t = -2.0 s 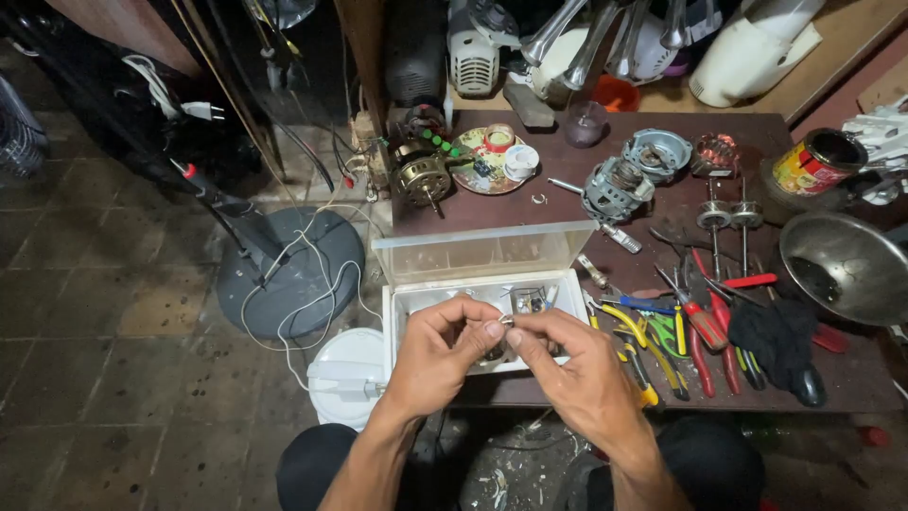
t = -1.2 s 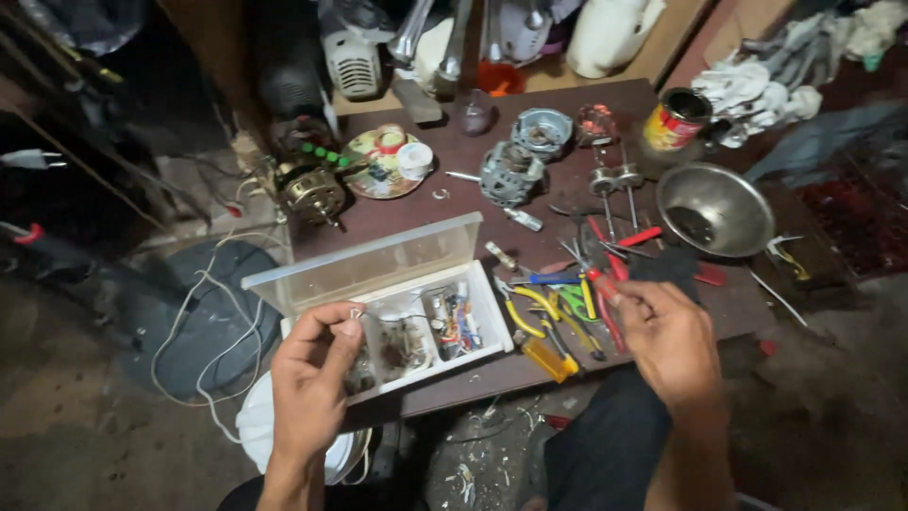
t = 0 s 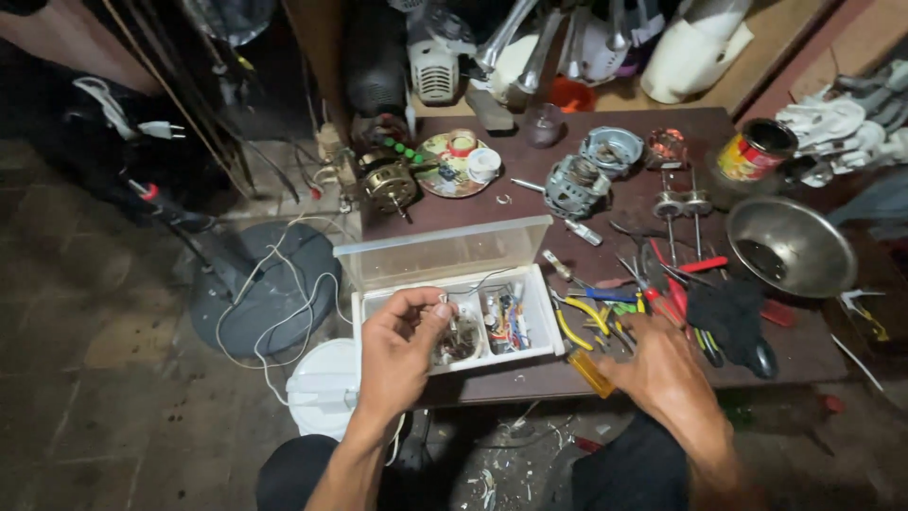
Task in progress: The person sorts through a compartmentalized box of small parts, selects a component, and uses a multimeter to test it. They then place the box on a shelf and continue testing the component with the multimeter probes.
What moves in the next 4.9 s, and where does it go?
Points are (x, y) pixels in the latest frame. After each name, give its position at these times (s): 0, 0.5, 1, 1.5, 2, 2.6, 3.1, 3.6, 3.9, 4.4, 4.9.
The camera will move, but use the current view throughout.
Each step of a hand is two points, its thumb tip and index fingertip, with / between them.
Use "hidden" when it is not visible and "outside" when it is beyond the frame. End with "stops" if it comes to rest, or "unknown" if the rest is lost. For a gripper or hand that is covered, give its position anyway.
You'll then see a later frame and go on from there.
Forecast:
yellow and black handled pliers: (620, 334) (624, 329) (660, 337) (547, 363) (530, 360) (532, 358) (533, 362) (533, 380) (543, 378) (592, 301) (595, 300)
small metal part with white sleeved wire: (443, 298) (441, 296) (449, 295) (482, 317) (483, 317) (486, 318) (476, 327) (491, 374) (479, 367) (515, 404) (525, 402)
left hand: (446, 309)/(446, 298) (447, 307)/(443, 293) (450, 306)/(444, 292) (479, 333)/(477, 302) (481, 329)/(483, 308) (486, 327)/(483, 310) (492, 341)/(492, 299) (500, 361)/(512, 347) (489, 356)/(493, 308) (535, 401)/(551, 354) (545, 405)/(575, 373)
right hand: (595, 361)/(625, 318) (640, 363)/(648, 346) (661, 363)/(670, 345) (555, 390)/(544, 339) (531, 382)/(524, 343) (539, 387)/(535, 328) (537, 386)/(533, 349) (525, 395)/(521, 353) (553, 403)/(539, 343) (556, 330)/(567, 317) (563, 338)/(577, 306)

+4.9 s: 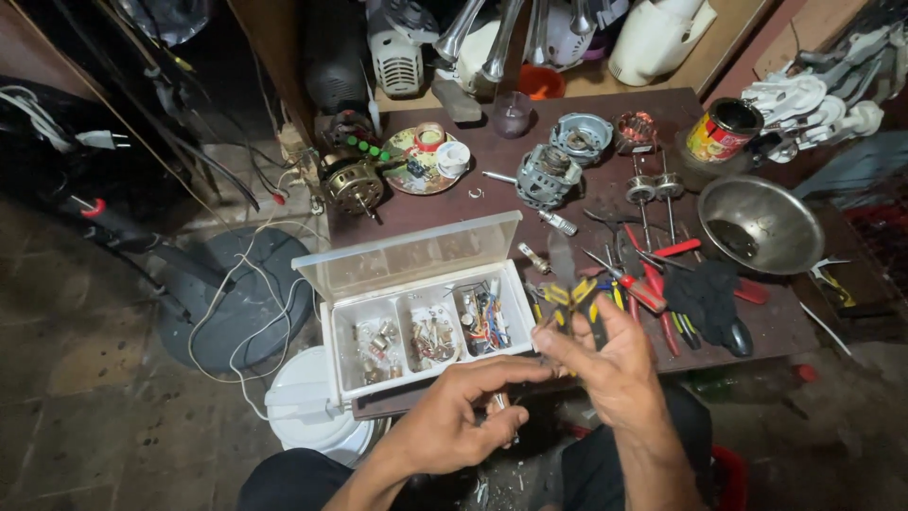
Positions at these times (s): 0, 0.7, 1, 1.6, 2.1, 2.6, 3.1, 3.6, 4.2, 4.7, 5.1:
white compartment box with clear lid: (421, 312) (421, 312) (421, 312) (422, 309) (416, 306) (420, 322) (422, 325) (422, 324) (412, 322) (407, 321) (402, 323)
yellow and black handled pliers: (570, 295) (599, 295) (582, 298) (570, 299) stops
small metal part with white sleeved wire: (504, 407) (413, 336) (389, 330) (315, 322) (376, 329) (362, 328) (394, 339) hidden hidden hidden hidden
left hand: (524, 409)/(553, 374) (402, 328)/(398, 289) (370, 325)/(371, 286) (297, 316)/(303, 291) (361, 325)/(376, 302) (346, 335)/(358, 316) (390, 340)/(392, 325) (390, 340)/(397, 311) (323, 303)/(343, 294) (321, 299)/(341, 296) (319, 297)/(340, 300)
right hand: (540, 336)/(553, 302) (590, 307)/(612, 293) (579, 330)/(602, 298) (513, 309)/(516, 292) (516, 314)/(519, 299) (519, 324)/(522, 301) (522, 325)/(528, 299) (522, 327)/(527, 300) (512, 325)/(531, 295) (434, 358)/(456, 374) (429, 357)/(446, 363)

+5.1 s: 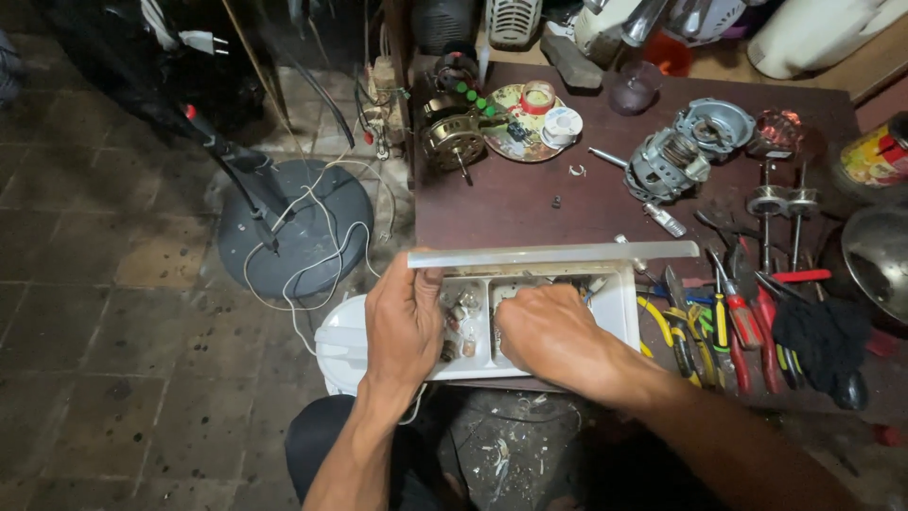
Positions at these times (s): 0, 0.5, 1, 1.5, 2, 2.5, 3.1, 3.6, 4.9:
left hand: (430, 263)/(443, 268) (431, 262)/(442, 268) (428, 263)/(442, 269) (427, 263)/(440, 272) (432, 278)/(442, 274) (432, 286)/(443, 271) (431, 280)/(444, 270) (434, 275)/(446, 274) (441, 246)/(441, 273)
right hand: (510, 342)/(526, 352) (516, 328)/(520, 342) (529, 322)/(531, 341) (547, 311)/(544, 331) (610, 331)/(613, 346) (608, 323)/(600, 337) (608, 329)/(615, 340) (530, 338)/(535, 354) (539, 322)/(527, 309)

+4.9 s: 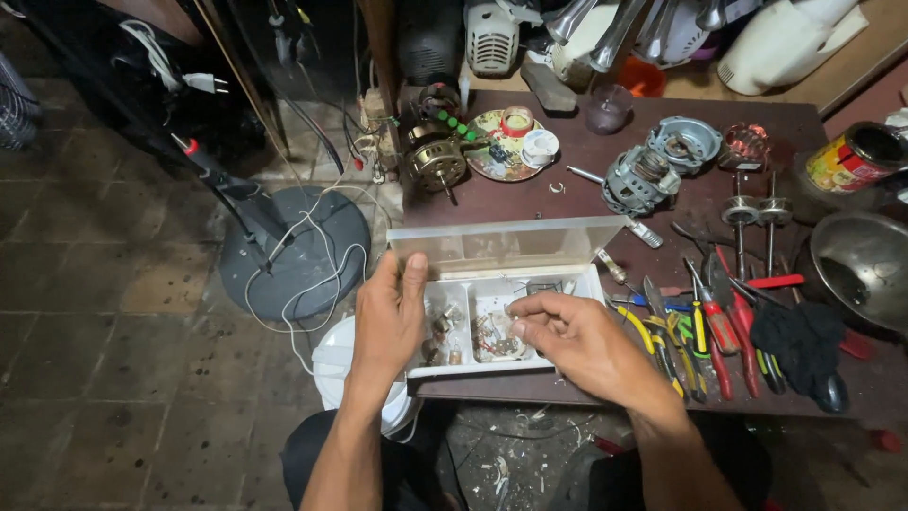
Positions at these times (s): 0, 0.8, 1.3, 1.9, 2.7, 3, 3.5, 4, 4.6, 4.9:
thin wire component with white sleeve: (514, 321) (524, 328) (541, 325) (558, 317) (529, 360) (548, 356) (543, 350) (546, 351) (569, 343) (563, 340)
left hand: (420, 259)/(423, 284) (517, 329)/(517, 322) (502, 322)/(503, 327) (515, 339)/(517, 304) (518, 358)/(521, 367) (521, 358)/(520, 369) (537, 388)/(527, 338) (527, 360)/(517, 345) (511, 350)/(507, 335) (510, 350)/(506, 335)
right hand: (516, 328)/(507, 317) (533, 328)/(523, 331) (558, 311)/(541, 309) (564, 326)/(555, 307) (547, 369)/(530, 355) (551, 366)/(541, 342) (556, 360)/(553, 348) (564, 357)/(557, 350) (579, 352)/(577, 341) (573, 347)/(571, 335)

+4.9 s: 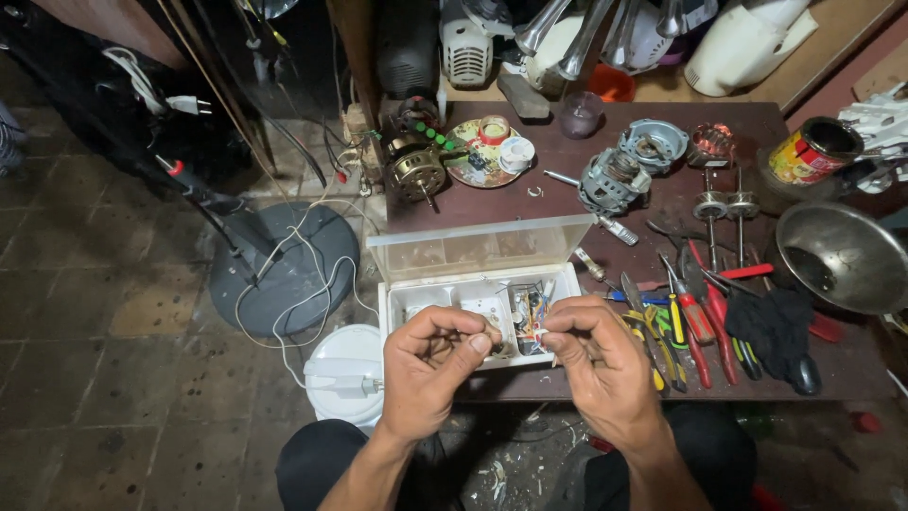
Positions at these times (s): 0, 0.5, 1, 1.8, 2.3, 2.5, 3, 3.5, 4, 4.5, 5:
thin wire component with white sleeve: (539, 332) (533, 334) (518, 334) (523, 342) (549, 339) (562, 340) (570, 327) (556, 334) (535, 349) (515, 360) (521, 349)
left hand: (488, 343)/(484, 329) (490, 340)/(484, 328) (502, 347)/(500, 338) (501, 351)/(500, 342) (498, 351)/(497, 346) (504, 354)/(506, 353) (496, 353)/(483, 325) (498, 350)/(483, 328) (504, 359)/(489, 338) (507, 364)/(493, 341) (506, 358)/(485, 330)
right hand: (549, 338)/(547, 326) (542, 340)/(540, 330) (530, 346)/(527, 329) (537, 350)/(533, 338) (549, 346)/(532, 337) (547, 345)/(543, 350) (568, 342)/(566, 311) (560, 344)/(562, 315) (546, 351)/(536, 338) (530, 364)/(521, 351) (544, 356)/(538, 346)

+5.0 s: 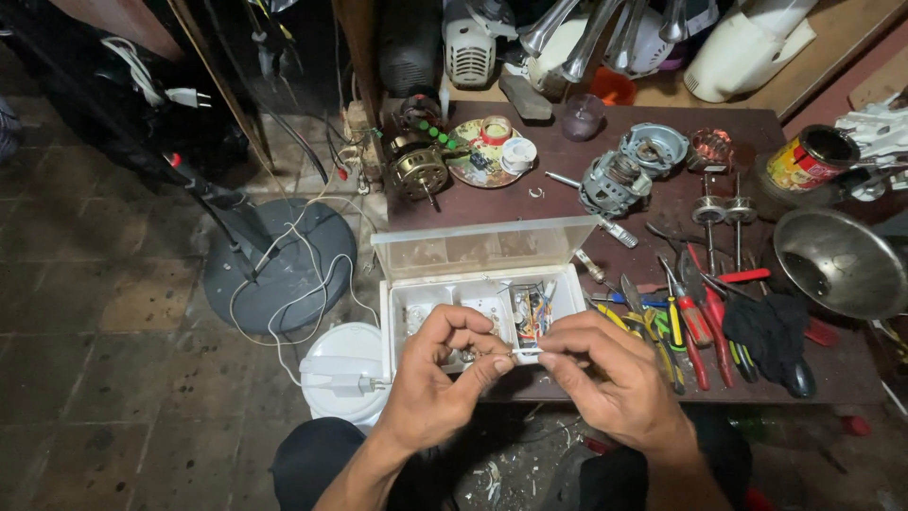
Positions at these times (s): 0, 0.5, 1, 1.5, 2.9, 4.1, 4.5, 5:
thin wire component with white sleeve: (526, 351) (523, 348) (530, 338) (521, 342) (520, 388) (530, 392) (529, 390) (532, 382)
left hand: (510, 359)/(490, 331) (491, 341)/(470, 314) (506, 353)/(479, 321) (500, 343)/(455, 340) (497, 406)/(490, 358) (510, 382)/(495, 322) (514, 376)/(493, 322) (519, 378)/(493, 319)
right hand: (549, 358)/(543, 348) (546, 359)/(546, 352) (549, 352)/(549, 345) (542, 357)/(539, 351) (543, 386)/(537, 380) (532, 354)/(531, 365) (538, 428)/(512, 342) (525, 379)/(524, 368)

